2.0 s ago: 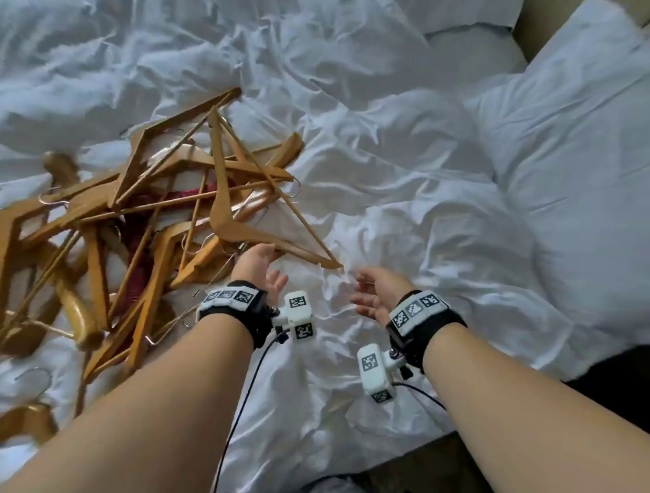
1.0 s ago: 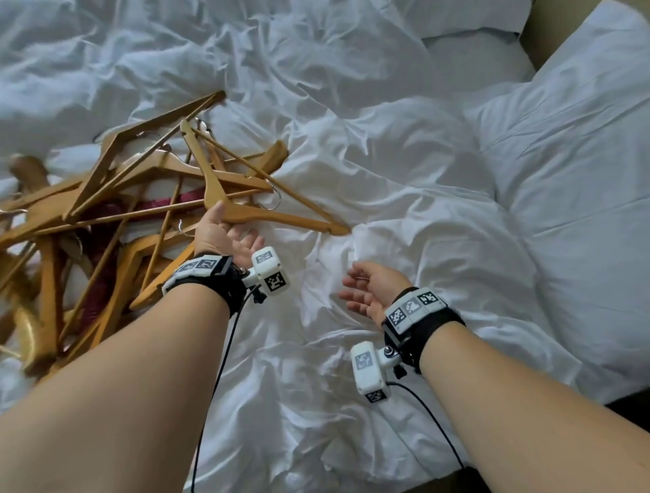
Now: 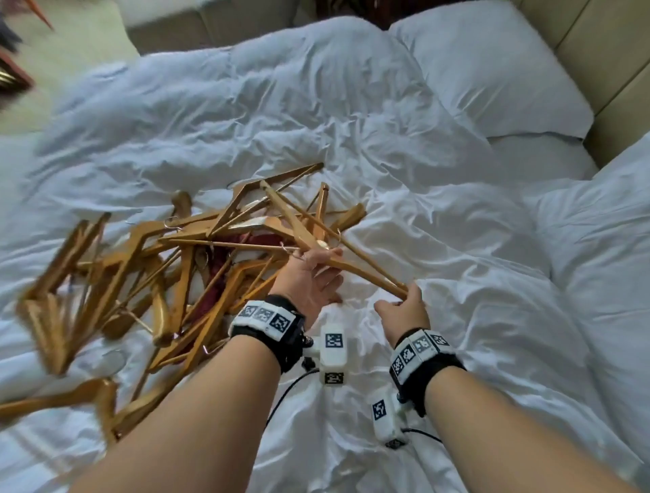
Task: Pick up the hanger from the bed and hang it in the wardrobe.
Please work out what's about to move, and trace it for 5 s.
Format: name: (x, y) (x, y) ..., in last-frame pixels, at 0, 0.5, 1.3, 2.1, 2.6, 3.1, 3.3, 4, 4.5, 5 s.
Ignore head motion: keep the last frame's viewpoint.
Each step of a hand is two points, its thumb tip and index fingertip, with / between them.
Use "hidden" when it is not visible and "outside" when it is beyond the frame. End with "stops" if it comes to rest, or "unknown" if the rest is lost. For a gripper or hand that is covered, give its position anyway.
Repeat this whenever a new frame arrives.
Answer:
light wooden hanger: (325, 244) (165, 302) (185, 447) (195, 474) (136, 474) outside hidden hidden hidden hidden
left hand: (335, 257)/(330, 250) (139, 352)/(159, 330) (155, 479)/(172, 466) (153, 486)/(172, 478) (79, 488)/(115, 473) unknown
right hand: (380, 302)/(398, 283) (224, 391)/(268, 334) (274, 471)/(259, 477) (260, 454)/(250, 449) (214, 378)/(217, 351) outside unknown

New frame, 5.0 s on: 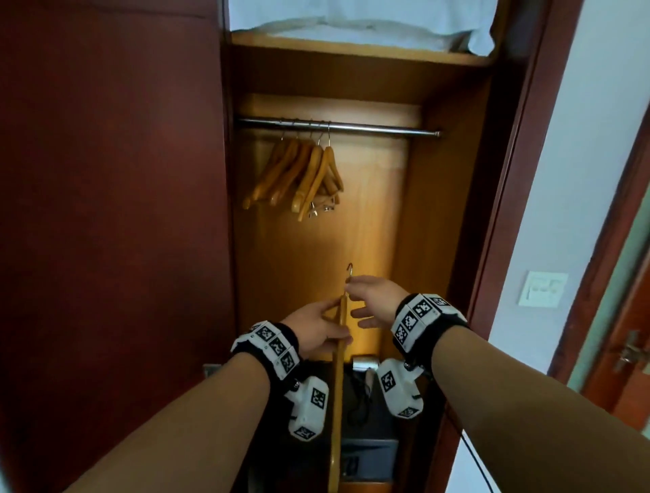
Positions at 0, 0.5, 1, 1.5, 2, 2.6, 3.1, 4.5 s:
light wooden hanger: (339, 356) (348, 245) (370, 180) (347, 169) (326, 171) (317, 177) (307, 165) (215, 155)
bunch of wooden hangers: (298, 178) (298, 178) (298, 178) (304, 167) (300, 172) (292, 176) (276, 162) (181, 153)
left hand: (350, 333)/(345, 303) (350, 220)/(343, 214) (358, 159)/(361, 159) (333, 132)/(330, 142) (290, 135)/(290, 145) (276, 137)/(271, 148) (285, 164)/(262, 148) (260, 180)/(241, 176)
right hand: (344, 285)/(345, 281) (346, 229)/(349, 248) (360, 170)/(362, 187) (337, 160)/(340, 176) (317, 167)/(318, 175) (320, 143)/(311, 164) (318, 147)/(283, 155) (211, 145)/(205, 151)

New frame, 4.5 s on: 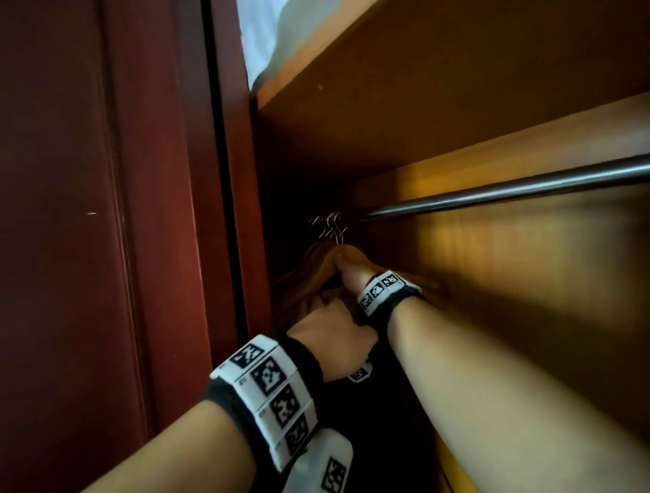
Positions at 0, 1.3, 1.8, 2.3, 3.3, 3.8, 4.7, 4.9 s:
light wooden hanger: (340, 272) hidden (315, 278) hidden hidden hidden hidden hidden
left hand: (378, 332)/(363, 312) (349, 368)/(341, 366) (364, 371)/(358, 375) (412, 411)/(417, 380) unknown

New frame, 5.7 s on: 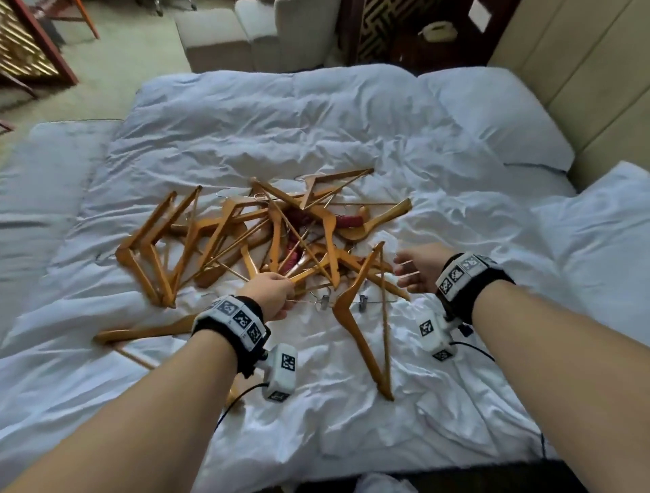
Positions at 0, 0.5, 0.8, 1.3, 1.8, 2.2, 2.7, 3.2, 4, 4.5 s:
orange-brown wooden hanger: (364, 310) (364, 310) (364, 310) (362, 314) (346, 326) outside hidden hidden hidden hidden
left hand: (291, 290)/(296, 290) (316, 305)/(321, 304) (327, 308)/(324, 303) (329, 305)/(331, 304) (302, 329)/(310, 332) outside unknown
right hand: (396, 257)/(396, 265) (411, 276)/(411, 280) (399, 260)/(399, 268) (375, 241)/(380, 254) (358, 236)/(358, 256) (240, 374)/(249, 382) unknown

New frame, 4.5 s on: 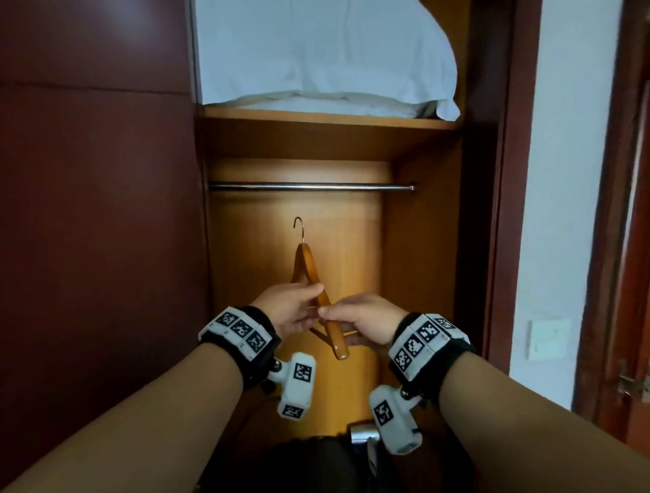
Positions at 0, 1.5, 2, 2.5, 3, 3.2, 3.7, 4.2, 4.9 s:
orange-brown wooden hanger: (313, 290) (234, 220) (222, 228) (211, 232) (209, 237) (209, 237) (209, 237) hidden hidden
left hand: (326, 285)/(326, 292) (257, 248)/(257, 239) (242, 252)/(239, 252) (232, 260)/(209, 241) (254, 269)/(238, 249) (252, 267)/(229, 250) (278, 275)/(258, 264) (316, 307)/(311, 297) outside
right hand: (319, 308)/(318, 317) (234, 228)/(234, 240) (222, 241)/(223, 254) (226, 261)/(222, 263) (247, 250)/(244, 253) (255, 252)/(251, 255) (274, 256)/(268, 270) (330, 284)/(328, 302) outside

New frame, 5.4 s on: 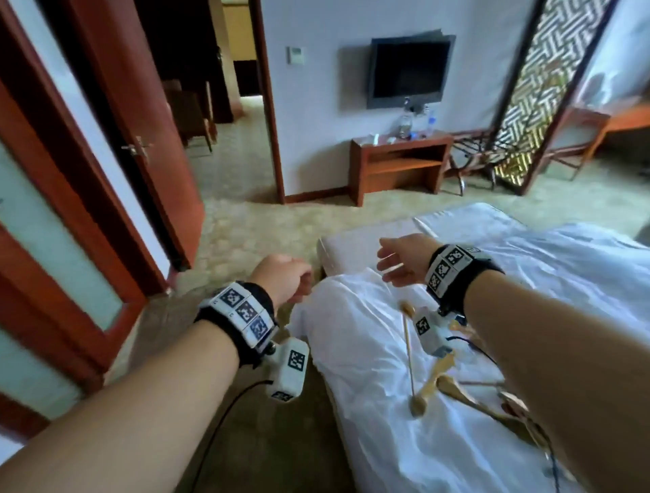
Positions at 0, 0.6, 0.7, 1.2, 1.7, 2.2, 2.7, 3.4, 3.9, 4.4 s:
honey-colored wooden hanger: hidden (621, 418) (621, 418) (621, 418) (621, 418) (623, 417) (575, 383) (393, 298) (103, 367) outside
left hand: (309, 271)/(313, 279) (473, 338)/(474, 347) (479, 353)/(481, 358) (536, 395)/(538, 399) (578, 426)/(578, 429) (587, 433)/(579, 439) (584, 394)/(575, 406) (365, 303)/(374, 312) (31, 475)/(25, 477) outside
right hand: (380, 242)/(379, 259) (642, 416)/(639, 429) (641, 432)/(634, 444) outside (607, 460)/(607, 469) (592, 430)/(588, 438) (578, 388)/(556, 397) (437, 294)/(422, 310) (138, 313)/(145, 310) outside

